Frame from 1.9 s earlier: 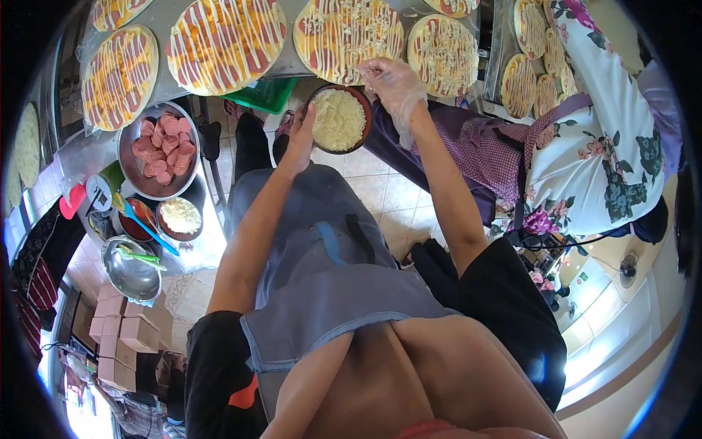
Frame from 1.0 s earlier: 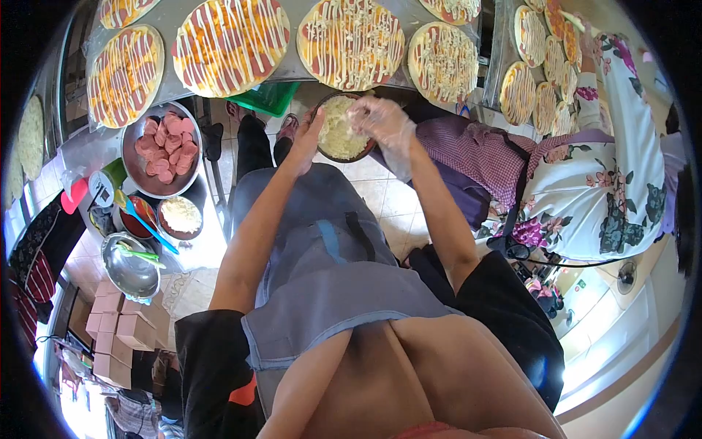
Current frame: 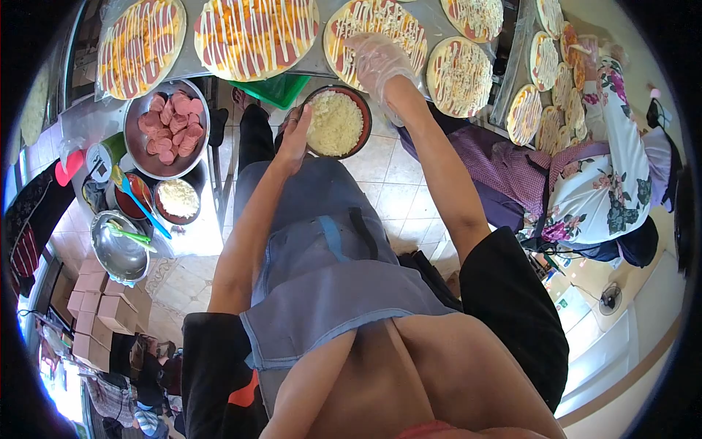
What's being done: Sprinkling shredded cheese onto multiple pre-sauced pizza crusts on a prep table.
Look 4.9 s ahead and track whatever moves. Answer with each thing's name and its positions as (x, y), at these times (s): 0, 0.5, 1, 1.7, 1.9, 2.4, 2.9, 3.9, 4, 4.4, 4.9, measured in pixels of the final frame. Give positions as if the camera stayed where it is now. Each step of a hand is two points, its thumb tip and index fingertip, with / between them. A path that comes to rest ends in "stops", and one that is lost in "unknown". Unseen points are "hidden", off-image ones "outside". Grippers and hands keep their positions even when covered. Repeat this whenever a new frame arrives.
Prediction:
dark-rimmed brown bowl of shredded cheese: (336, 122) (335, 138) (337, 128) (324, 140) (322, 151) (320, 160) (320, 164) (330, 163) (331, 161) (335, 150) (345, 110)
left hand: (305, 107)/(310, 106) (302, 124)/(307, 120) (301, 112)/(301, 104) (278, 129)/(293, 123) (277, 140)/(293, 135) (274, 150)/(290, 141) (274, 153)/(292, 144) (286, 149)/(302, 142) (287, 147)/(303, 140) (285, 135)/(306, 129) (299, 97)/(308, 89)
right hand: (361, 53)/(349, 46) (343, 109)/(336, 103) (318, 145)/(318, 129) (383, 20)/(376, 11) (372, 36)/(362, 28) (379, 16)/(372, 10) (397, 48)/(396, 47) (408, 36)/(403, 29) (414, 29)/(411, 22) (413, 25)/(416, 20) (383, 87)/(375, 78)

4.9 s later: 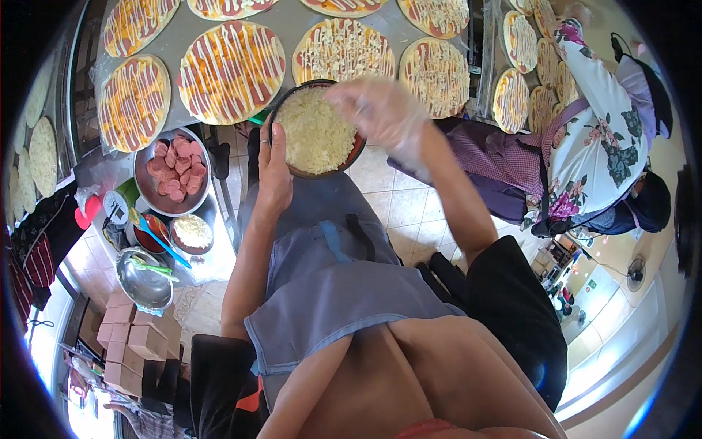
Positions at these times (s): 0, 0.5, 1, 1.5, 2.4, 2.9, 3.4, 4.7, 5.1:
dark-rimmed brown bowl of shredded cheese: (316, 130) (310, 122) (280, 123) (280, 105) (292, 37) (281, 45) (275, 64) (267, 72) (271, 71)
left hand: (270, 127)/(282, 117) (265, 117)/(278, 111) (230, 122)/(254, 117) (231, 101)/(252, 97) (243, 32)/(268, 36) (231, 47)/(258, 47) (222, 67)/(244, 65) (212, 79)/(239, 76) (214, 79)/(239, 74)
right hand: (336, 103)/(333, 95) (322, 107)/(316, 105) (361, 33)/(356, 28) (370, 71)/(368, 71) (298, 16)/(300, 18) outside outside outside outside

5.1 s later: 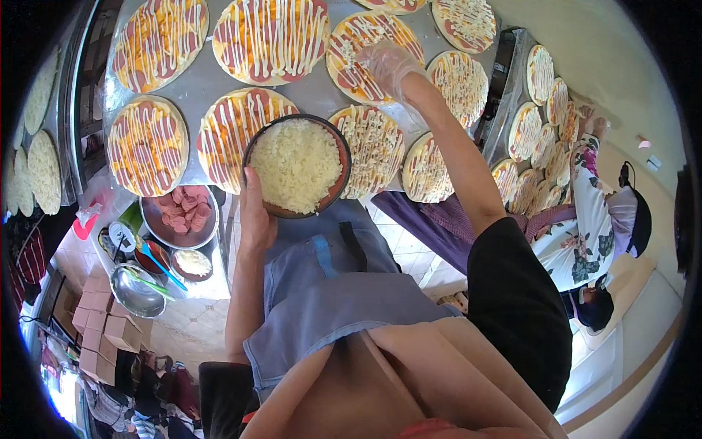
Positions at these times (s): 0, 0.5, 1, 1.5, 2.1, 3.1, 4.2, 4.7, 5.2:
dark-rimmed brown bowl of shredded cheese: (297, 166) (307, 164) (327, 145) (355, 130) (358, 126) (330, 153) (309, 168) (306, 159) (302, 131)
left hand: (244, 169)/(264, 154) (253, 168)/(274, 151) (278, 145)/(294, 132) (313, 125)/(317, 119) (319, 117)/(337, 114) (287, 153)/(297, 141) (258, 170)/(277, 155) (253, 160)/(273, 147) (256, 125)/(278, 116)
right hand: (380, 68)/(370, 67) (389, 76)/(378, 71) (385, 101)/(376, 101) (346, 151)/(343, 123) (407, 79)/(398, 72) (412, 90)/(402, 82) (371, 45)/(367, 43) (380, 37)/(366, 28) (311, 118)/(297, 96)

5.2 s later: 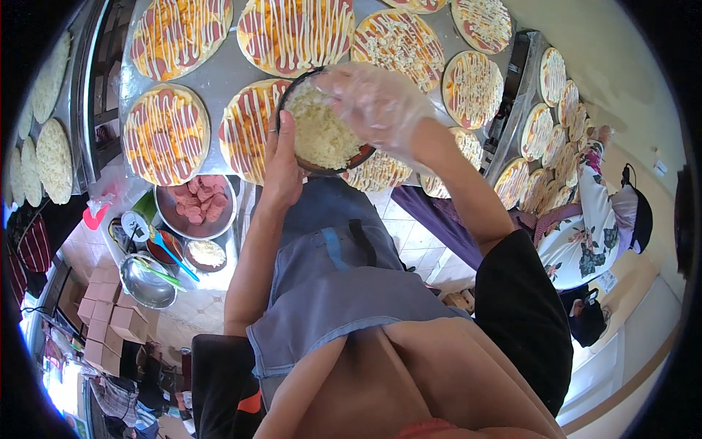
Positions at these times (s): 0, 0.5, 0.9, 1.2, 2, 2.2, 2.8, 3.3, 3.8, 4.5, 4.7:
dark-rimmed brown bowl of shredded cheese: (328, 122) (325, 119) (359, 76) (397, 30) (369, 107) (375, 109) (372, 112) (374, 114) (376, 120) stops
left hand: (283, 114)/(302, 106) (278, 105)/(291, 95) (312, 55)/(332, 56) (352, 8)/(373, 17) (319, 94)/(336, 93) (327, 96)/(342, 95) (325, 99)/(340, 99) (324, 99)/(341, 101) (330, 106)/(343, 104) stops
right hand: (339, 110)/(325, 87) (309, 130)/(313, 102) (342, 78)/(343, 71) outside outside outside outside outside outside outside outside

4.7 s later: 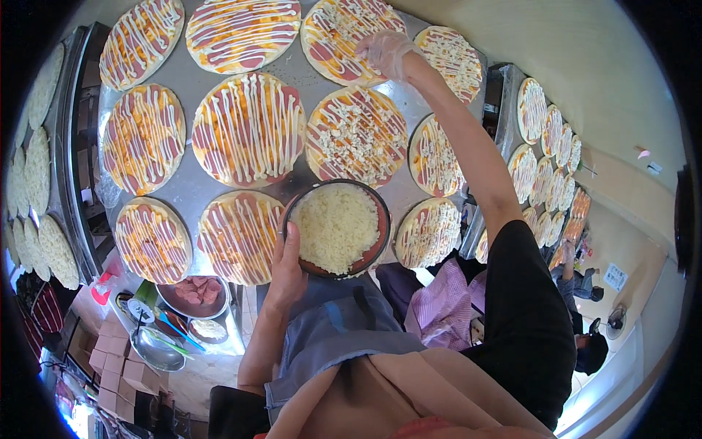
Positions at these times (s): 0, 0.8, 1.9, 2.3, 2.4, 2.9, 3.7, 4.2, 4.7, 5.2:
dark-rimmed brown bowl of shredded cheese: (336, 228) (325, 181) (306, 170) (302, 192) (302, 194) (302, 205) (299, 214) (304, 217) (303, 207) (306, 165)
left hand: (286, 224)/(304, 211) (274, 183)/(293, 168) (258, 172)/(282, 157) (254, 197)/(272, 181) (253, 198)/(271, 183) (252, 207)/(269, 191) (250, 216)/(270, 202) (254, 218)/(275, 205) (253, 207)/(273, 194) (251, 169)/(273, 157)
right hand: (368, 55)/(359, 53) (381, 67)/(374, 63) (337, 62)/(333, 56) (358, 36)/(355, 33) (360, 40)/(351, 37) (348, 24)/(335, 22) (355, 18)/(351, 16) outside (367, 13)/(364, 15) (300, 188)/(292, 166)

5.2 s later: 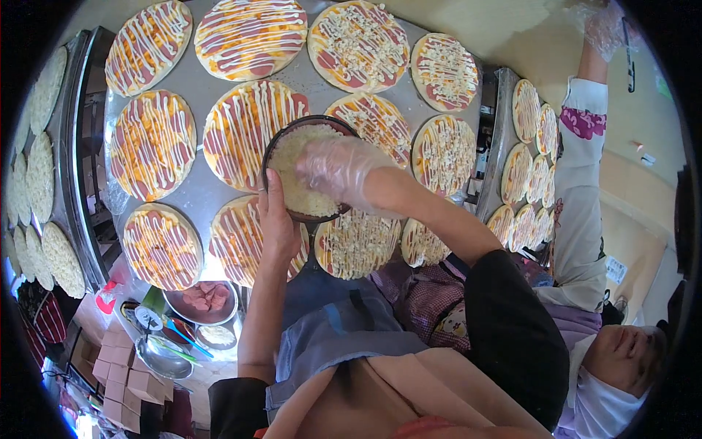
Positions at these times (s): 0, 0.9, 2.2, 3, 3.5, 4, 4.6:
dark-rimmed brown bowl of shredded cheese: (316, 169) (279, 196) (195, 307) (219, 324) (246, 335) (253, 336) (258, 311)
left hand: (264, 173)/(283, 162) (231, 208)/(255, 190) (166, 325)/(180, 300) (193, 345)/(203, 320) (224, 356)/(230, 331) (231, 356)/(237, 330) (234, 334)/(232, 309)
right hand: (312, 190)/(304, 169) (273, 209)/(270, 197) (285, 211)/(286, 205) (265, 209)/(257, 202) (240, 215)/(231, 213) (240, 257)/(236, 248) (259, 332)/(252, 313)

